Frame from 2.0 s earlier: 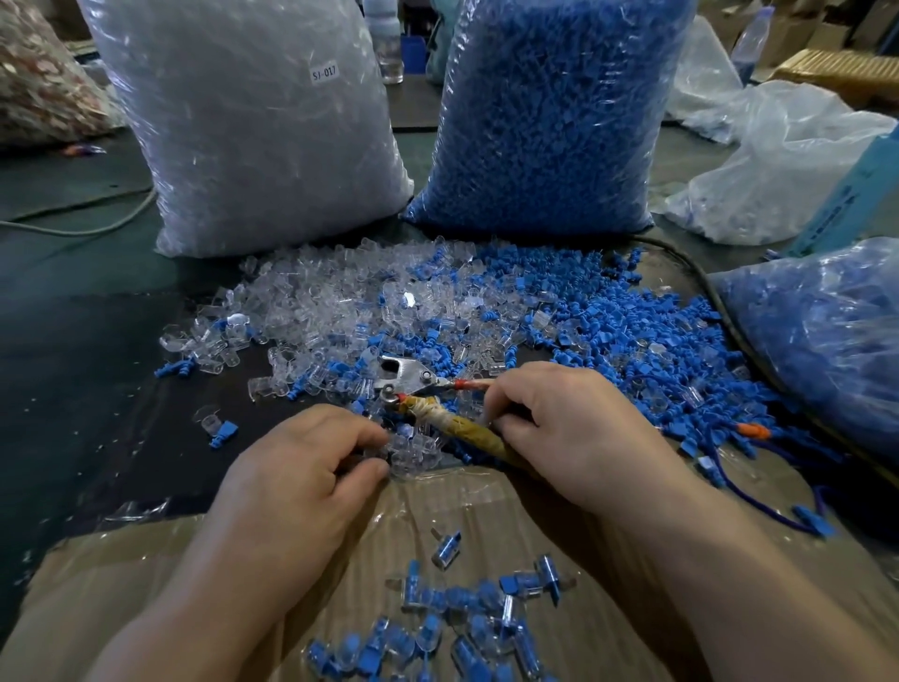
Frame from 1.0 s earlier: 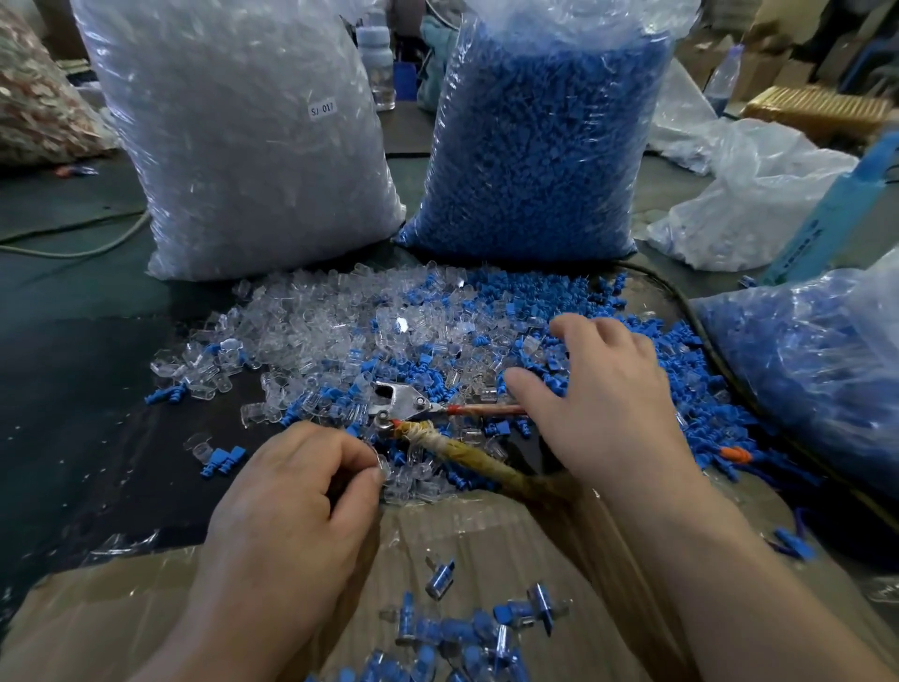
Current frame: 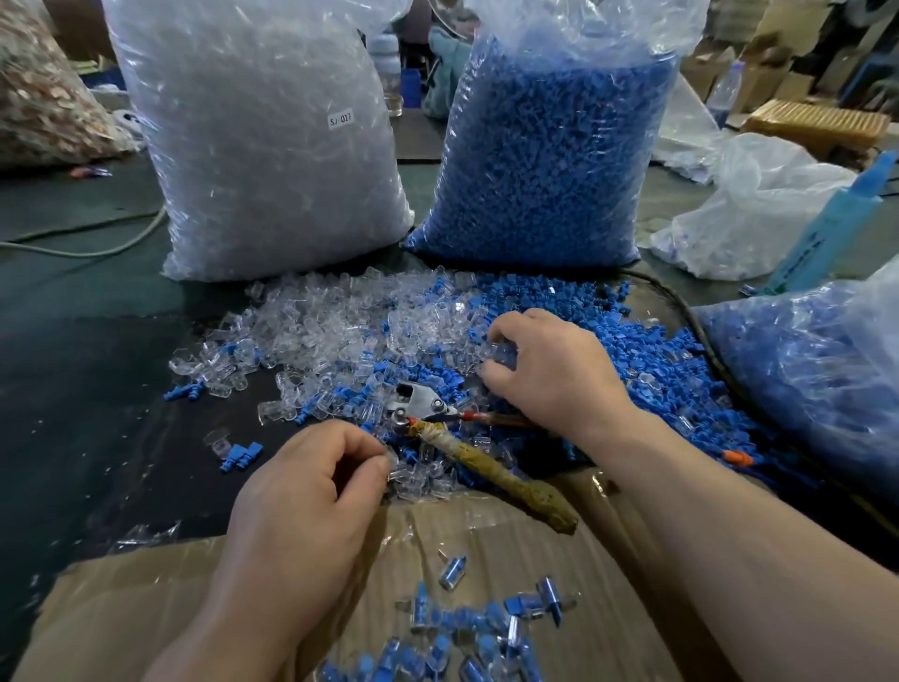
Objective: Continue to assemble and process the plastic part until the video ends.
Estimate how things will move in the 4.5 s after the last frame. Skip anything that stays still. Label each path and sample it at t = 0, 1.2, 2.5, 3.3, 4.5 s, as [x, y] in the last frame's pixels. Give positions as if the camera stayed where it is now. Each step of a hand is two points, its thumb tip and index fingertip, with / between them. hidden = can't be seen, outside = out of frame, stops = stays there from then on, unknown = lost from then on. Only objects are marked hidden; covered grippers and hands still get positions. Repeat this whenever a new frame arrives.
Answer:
bunch of assembled blue and clear parts: [457, 644] outside [412, 663] stops
left hand: [382, 456]/[386, 462] [359, 440]/[364, 436] [373, 447]/[382, 443] [375, 448]/[386, 441] [386, 453]/[394, 445]
right hand: [484, 359]/[489, 341] [477, 678]/[463, 562] [392, 533]/[427, 513] [425, 489]/[439, 500] [404, 484]/[414, 471]

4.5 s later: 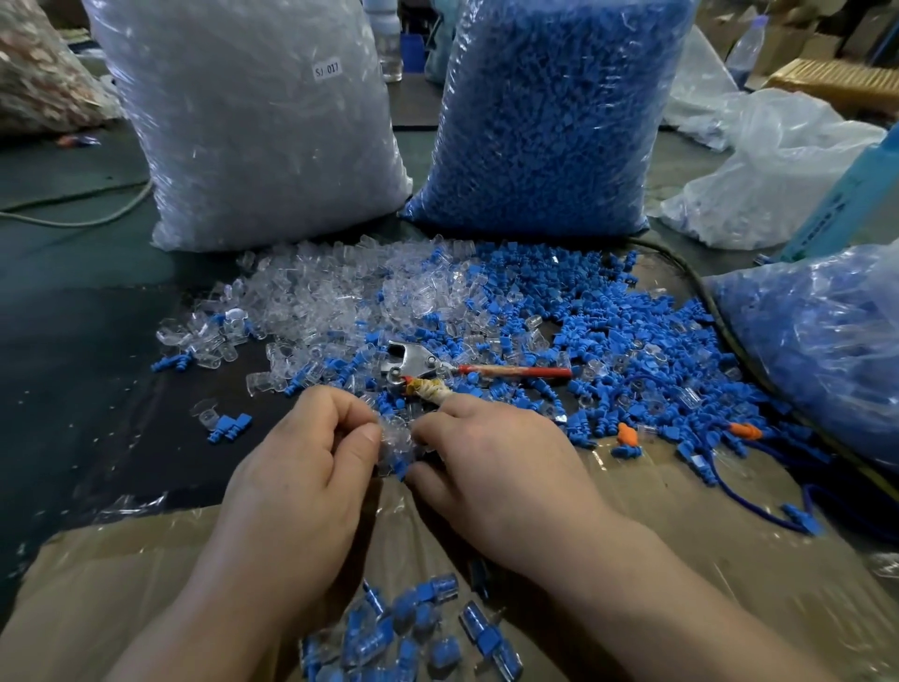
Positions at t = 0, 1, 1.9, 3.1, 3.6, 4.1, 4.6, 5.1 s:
pliers with red and yellow handles: [447, 382] [447, 382] [447, 382] [439, 385] [451, 376] [434, 394] [438, 407] [439, 405]
blue and clear plastic part: hidden [405, 418] [420, 414] [375, 401] [364, 385] [353, 378] [361, 383] [360, 382]
left hand: [375, 423]/[384, 414] [343, 398]/[357, 399] [413, 419]/[427, 390] [373, 416]/[372, 408] [358, 395]/[356, 386] [343, 394]/[346, 383] [359, 403]/[350, 385] [347, 394]/[343, 376]
right hand: [396, 455]/[407, 442] [406, 423]/[389, 394] [400, 422]/[403, 400] [446, 422]/[445, 358] [478, 425]/[453, 361] [464, 449]/[428, 374] [450, 451]/[431, 382] [449, 449]/[429, 396]

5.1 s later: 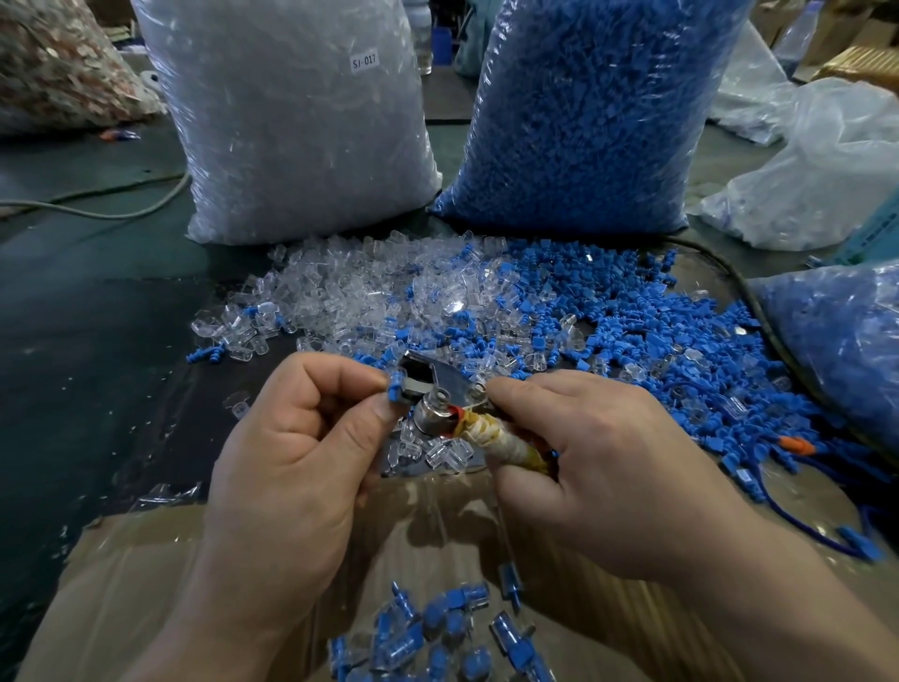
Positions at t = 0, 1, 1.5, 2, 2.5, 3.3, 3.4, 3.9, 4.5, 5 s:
pliers with red and yellow handles: [480, 418] [491, 392] [513, 390] stops
blue and clear plastic part: [395, 387] [433, 443] [452, 432] [473, 464] [472, 557] [469, 573] stops
left hand: [385, 402]/[380, 382] [427, 446]/[432, 424] [445, 432]/[450, 416] [475, 484]/[485, 440] [484, 567]/[489, 527] [437, 452]/[427, 410] [434, 449]/[427, 429] [384, 450]/[398, 424] [425, 446]/[420, 435] [429, 453]/[437, 425]
right hand: [489, 464]/[466, 404] [474, 434]/[494, 367] [465, 434]/[474, 453] [485, 464]/[507, 508] [469, 516]/[474, 516] [457, 443]/[443, 425] [459, 444]/[445, 427] [590, 395]/[613, 368] [579, 365]/[574, 379] [569, 420]/[591, 439]

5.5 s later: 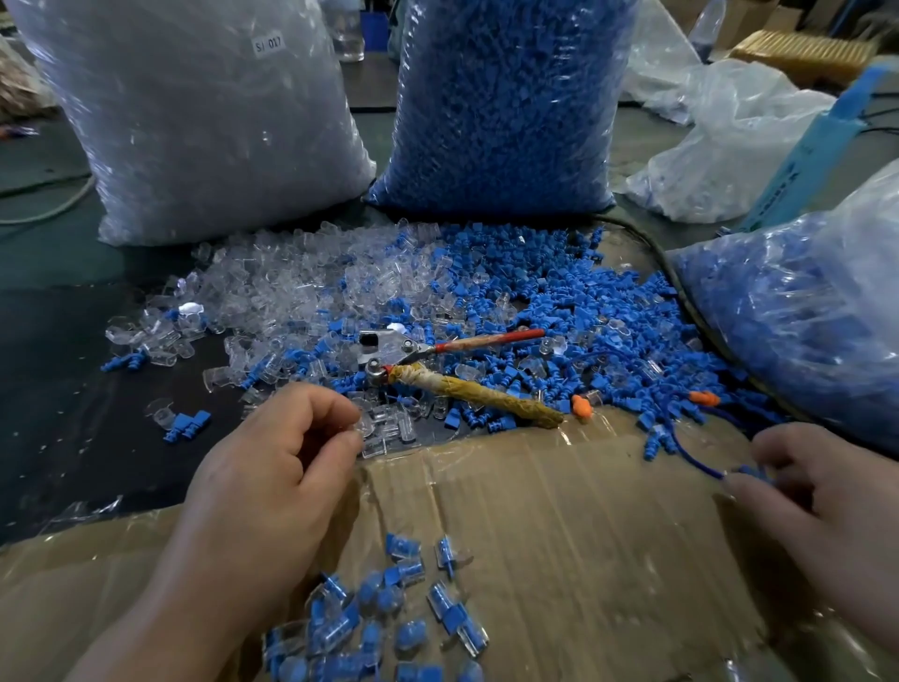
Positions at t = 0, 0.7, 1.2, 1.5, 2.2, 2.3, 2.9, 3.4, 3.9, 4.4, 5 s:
pliers with red and yellow handles: [438, 366] [438, 366] [438, 366] [438, 366] [438, 366] [418, 361] [422, 328] [398, 360] [378, 358] [399, 374] [402, 386]
small blue plastic insert: [751, 474] [607, 441] [452, 405] [357, 416] [343, 414] [330, 410] [319, 399] [288, 375] [286, 370] [295, 373] [288, 367]
clear plastic cap: [361, 429] [359, 422] [358, 408] [366, 425] [359, 425] [350, 421] [342, 411] [298, 365] [297, 362] [307, 364] [306, 366]
blue cord with orange earplugs: [707, 468] [760, 421] [726, 433] [677, 449] stops
left hand: [365, 439]/[372, 406] [364, 431]/[363, 398] [350, 426]/[356, 396] [348, 420]/[351, 409] [350, 429]/[347, 407] [338, 424]/[337, 405] [323, 414]/[323, 400] [288, 391]/[286, 375] [286, 385]/[285, 367] [299, 389]/[300, 368] [289, 395]/[299, 370]
right hand: [713, 481]/[746, 464] [805, 420]/[808, 453] [460, 417]/[436, 393] [366, 413]/[363, 416] [390, 407]/[380, 362] [426, 398]/[432, 313] [444, 362]/[456, 317] [419, 399]/[407, 328] [422, 402]/[405, 339] [438, 425]/[393, 345] [435, 429]/[398, 365]

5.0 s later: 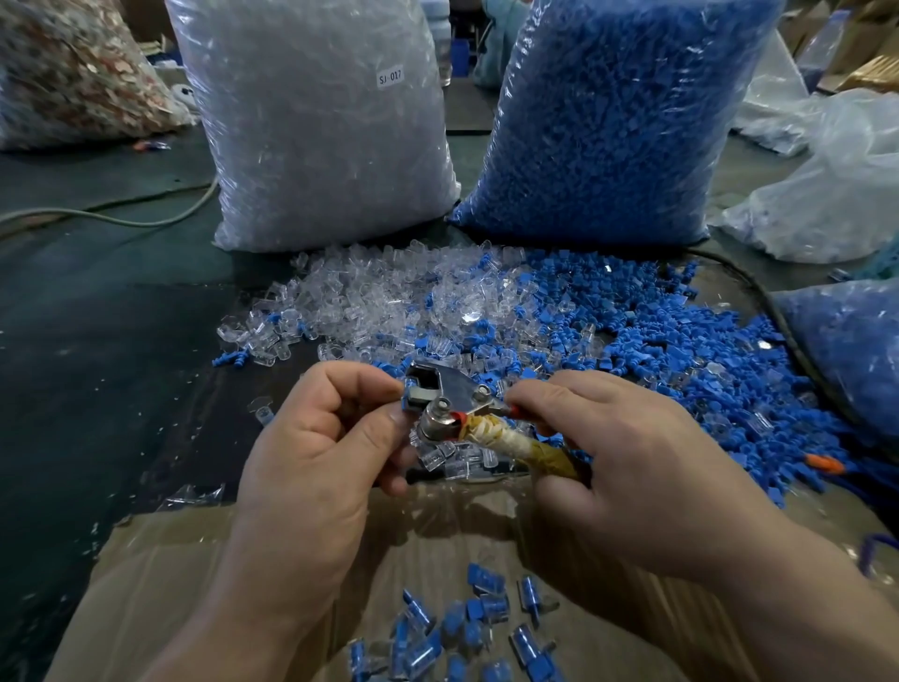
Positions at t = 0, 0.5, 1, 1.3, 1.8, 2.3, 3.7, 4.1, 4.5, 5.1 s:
pliers with red and yellow handles: [500, 422] [510, 396] [535, 393] stops
small blue plastic insert: [407, 398] [438, 441] [477, 448] [468, 447] [444, 482] hidden hidden hidden hidden hidden
clear plastic cap: [413, 394] [445, 449] [473, 448] [466, 445] [444, 475] hidden hidden hidden hidden hidden
clear plastic cap: hidden hidden hidden hidden hidden [460, 476] [413, 420] [440, 442] [443, 442] [452, 450]
left hand: [397, 422]/[406, 397] [425, 451]/[437, 433] [474, 446]/[485, 431] [449, 429]/[463, 446] [440, 493]/[453, 467] [467, 496]/[465, 472] [404, 436]/[420, 400] [433, 459]/[431, 426] [432, 463]/[433, 423] [441, 448]/[443, 426]
right hand: [535, 473]/[493, 398] [515, 437]/[526, 371] [475, 446]/[474, 458] [477, 442]/[484, 467] [503, 462]/[546, 508] [452, 458]/[487, 446] [546, 408]/[551, 391] [586, 391]/[595, 396] [608, 364]/[595, 370] [484, 441]/[475, 422]

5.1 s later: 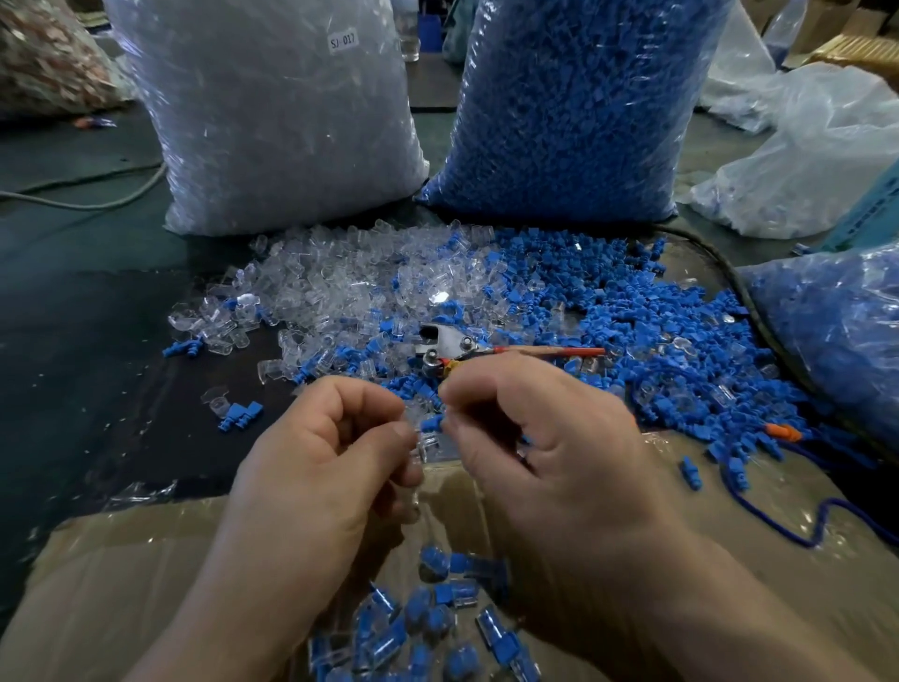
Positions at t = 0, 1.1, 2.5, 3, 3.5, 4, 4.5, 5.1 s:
pliers with red and yellow handles: [485, 353] [479, 364] [455, 395] [487, 363] stops
clear plastic cap: [416, 429] [414, 435] [369, 377] [405, 432] [423, 423] [438, 437] hidden hidden
small blue plastic insert: [433, 420] [403, 425] [362, 378] [398, 425] [429, 420] [442, 437] hidden hidden
left hand: [404, 427]/[405, 404] [393, 437]/[397, 419] [353, 393]/[353, 372] [387, 425]/[393, 400] [424, 428]/[434, 398] [429, 453]/[431, 431] [440, 569]/[460, 535] [308, 427]/[295, 396]
right hand: [444, 416]/[434, 397] [477, 403]/[505, 324] [479, 448]/[446, 380] [494, 400]/[505, 338] [426, 416]/[444, 434] [442, 435]/[455, 488] [454, 524]/[487, 525] [421, 429]/[442, 379]

